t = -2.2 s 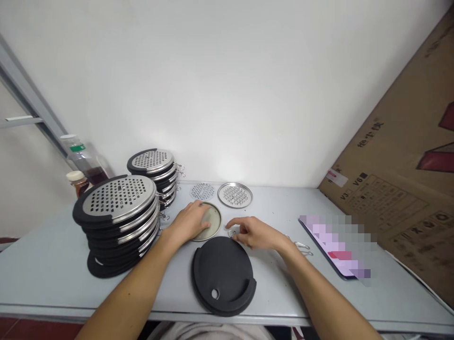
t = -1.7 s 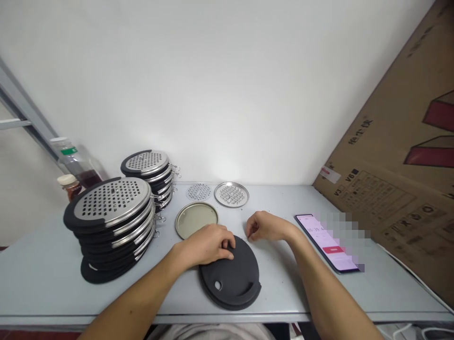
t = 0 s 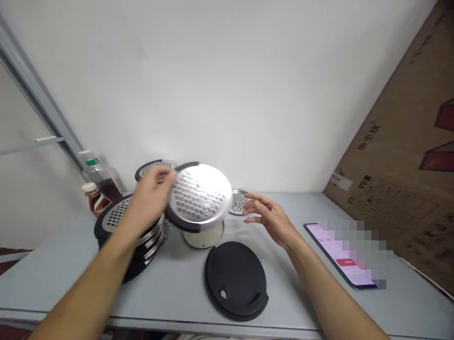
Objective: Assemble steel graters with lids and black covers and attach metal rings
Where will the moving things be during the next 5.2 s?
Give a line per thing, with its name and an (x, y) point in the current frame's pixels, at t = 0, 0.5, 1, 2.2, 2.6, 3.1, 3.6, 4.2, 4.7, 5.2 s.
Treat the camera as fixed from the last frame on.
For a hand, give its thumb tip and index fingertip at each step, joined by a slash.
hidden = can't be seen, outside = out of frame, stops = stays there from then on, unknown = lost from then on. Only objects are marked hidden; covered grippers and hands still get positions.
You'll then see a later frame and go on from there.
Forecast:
black plastic cover: (188, 212) (234, 225) (252, 279) stops
perforated steel grater lid: (201, 194) (254, 213) (284, 197) (264, 213) (260, 203) (269, 193) (256, 198) (252, 201) (252, 206) (255, 208)
blue and gold tin lid: hidden hidden (277, 196) (237, 211) (195, 191) (194, 218) (194, 230) (200, 228) stops
yellow and silver perforated disc: hidden hidden hidden hidden (243, 204) (256, 194) (244, 198) (240, 204) (247, 214) (249, 215)
left hand: (176, 174)/(174, 175) (226, 209)/(222, 197) (227, 257)/(232, 242) (249, 229)/(246, 200) (198, 184)/(209, 183) (199, 199)/(202, 197) (197, 213)/(197, 216) (196, 214)/(196, 211) (206, 202)/(208, 195) (223, 216)/(229, 205)
right hand: (254, 201)/(246, 197) (260, 208)/(257, 207) (270, 192)/(269, 198) (267, 199)/(252, 192) (273, 191)/(248, 191) (265, 200)/(265, 190) (254, 203)/(253, 196) (250, 206)/(246, 196) (257, 204)/(254, 201) (259, 204)/(257, 203)

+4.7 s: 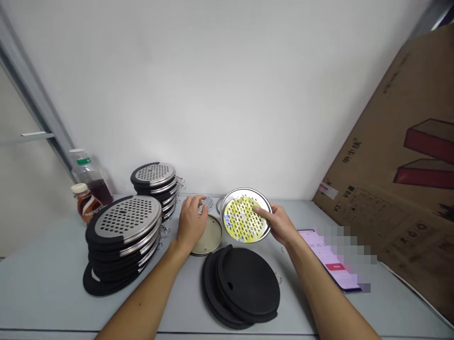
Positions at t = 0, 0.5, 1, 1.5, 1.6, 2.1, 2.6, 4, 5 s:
perforated steel grater lid: (249, 212) (252, 214) (248, 217) (246, 217) (245, 215) (239, 216) (244, 211) (233, 207) (234, 206)
yellow and silver perforated disc: (245, 219) (246, 221) (244, 226) (242, 224) (242, 221) (234, 221) (201, 200) (201, 203) (203, 203)
left hand: (203, 207)/(205, 200) (221, 221)/(228, 210) (245, 250)/(247, 214) (244, 250)/(244, 217) (242, 242)/(242, 219) (243, 241)/(238, 213) (188, 197)/(194, 199) (191, 198)/(190, 198) (196, 202)/(194, 199)
right hand: (255, 210)/(251, 207) (257, 210)/(254, 209) (252, 213)/(247, 210) (255, 200)/(247, 209) (257, 199)/(249, 207) (252, 203)/(245, 213) (258, 202)/(260, 213) (244, 212)/(242, 210) (244, 212)/(242, 211)

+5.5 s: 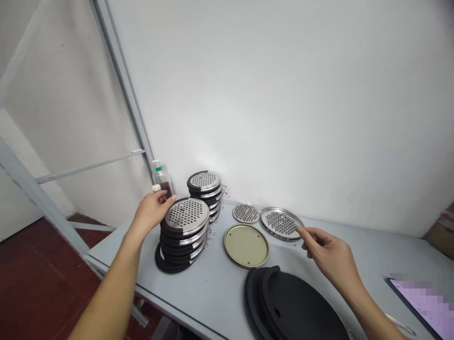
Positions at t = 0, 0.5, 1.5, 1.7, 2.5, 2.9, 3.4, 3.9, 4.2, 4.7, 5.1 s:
black plastic cover: (170, 228) (169, 226) (286, 238) (316, 268) (323, 301) stops
perforated steel grater lid: (187, 213) (185, 211) (319, 232) (367, 222) (365, 238) (350, 237) (307, 226) (311, 220) (281, 218) (287, 216) (287, 216)
gold tin lid: hidden hidden hidden hidden (311, 234) (302, 241) (256, 208) (246, 229) (245, 242) (249, 244) (251, 244)
perforated steel disc: hidden hidden hidden hidden hidden hidden (255, 209) (246, 229) (245, 243) (251, 243) (252, 244)
left hand: (178, 199)/(174, 197) (172, 194)/(169, 195) (283, 221)/(272, 202) (295, 245)/(287, 226) (322, 260)/(305, 213) (314, 271)/(308, 227) (237, 195)/(255, 198) (240, 218)/(236, 206) (234, 231)/(236, 219) (257, 257)/(252, 228) (257, 260)/(254, 227)
right hand: (298, 229)/(299, 237) (297, 229)/(294, 233) (321, 230)/(313, 221) (368, 218)/(366, 215) (324, 220)/(300, 213) (330, 228)/(296, 224) (339, 220)/(303, 214) (333, 222)/(332, 214) (299, 219)/(302, 214) (313, 224)/(314, 221) (308, 225)/(308, 221)

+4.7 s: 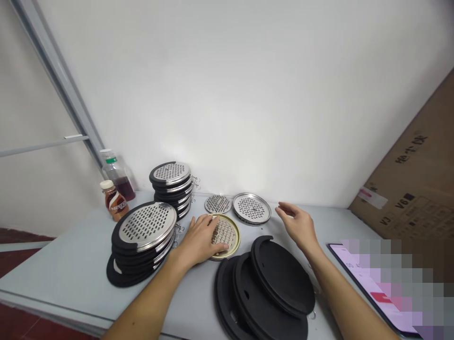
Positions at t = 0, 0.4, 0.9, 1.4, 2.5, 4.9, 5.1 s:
gold tin lid: (220, 236) (223, 237) (254, 222) (251, 253) (266, 235) (246, 239) (232, 237)
perforated steel disc: (221, 235) (223, 235) (246, 218) (246, 253) (253, 230) (219, 202) (218, 202)
left hand: (228, 248)/(223, 219) (227, 251)/(225, 218) (251, 238)/(247, 201) (236, 219)/(240, 213) (251, 242)/(249, 213) (211, 192)/(206, 190) (210, 192)/(207, 191)
right hand: (277, 208)/(278, 205) (273, 210)/(273, 206) (261, 207)/(249, 205) (257, 226)/(246, 215) (269, 214)/(260, 204) (255, 217)/(249, 215) (243, 218)/(238, 215)

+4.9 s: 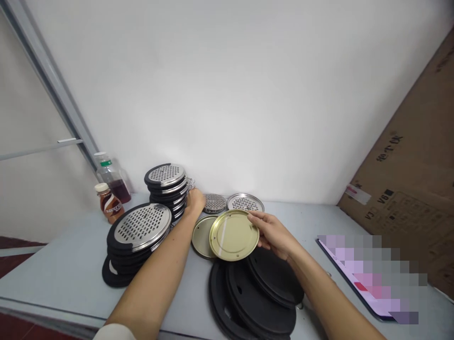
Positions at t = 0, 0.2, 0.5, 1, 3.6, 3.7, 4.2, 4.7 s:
gold tin lid: (234, 235) (221, 234) (212, 236) (207, 245) stops
perforated steel grater lid: (142, 225) (142, 225) (142, 225) (142, 225) (251, 219) (251, 215) (264, 200) (245, 206)
silver tin lid: hidden hidden hidden hidden (221, 207) (215, 207) (209, 222) (210, 235)
perforated steel disc: hidden hidden hidden hidden (220, 207) (214, 206) (208, 221) (211, 235)
left hand: (206, 193)/(201, 191) (205, 193)/(202, 192) (200, 208)/(200, 202) (124, 219)/(122, 224) (206, 192)/(218, 188) (199, 189)/(216, 190) (203, 209)/(207, 202) (208, 222)/(210, 216)
right hand: (246, 215)/(241, 214) (235, 217)/(231, 215) (227, 221)/(230, 227) (241, 224)/(238, 227) (272, 197)/(251, 197) (272, 195)/(251, 198) (277, 196)/(277, 194) (268, 202)/(271, 195)

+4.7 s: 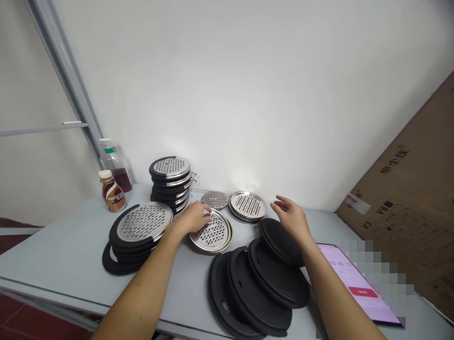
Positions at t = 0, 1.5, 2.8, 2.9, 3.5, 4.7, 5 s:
perforated steel disc: (211, 230) (218, 230) (215, 201) stops
black plastic cover: (123, 240) (123, 240) (123, 240) (123, 240) (123, 240) (189, 220) (250, 222)
round steel grater with tin lid: (144, 222) (144, 222) (144, 222) (144, 222) (144, 222) (204, 198) (264, 210)
left hand: (210, 217)/(212, 212) (217, 226)/(218, 228) (171, 198)/(170, 195) (152, 204)/(148, 201) (129, 210)/(129, 216) (184, 181)/(179, 177) (248, 191)/(246, 184)
right hand: (271, 203)/(274, 196) (248, 223)/(241, 216) (245, 224)/(241, 218) (244, 225)/(241, 218) (245, 224)/(241, 219) (259, 209)/(261, 192) (268, 208)/(265, 200)

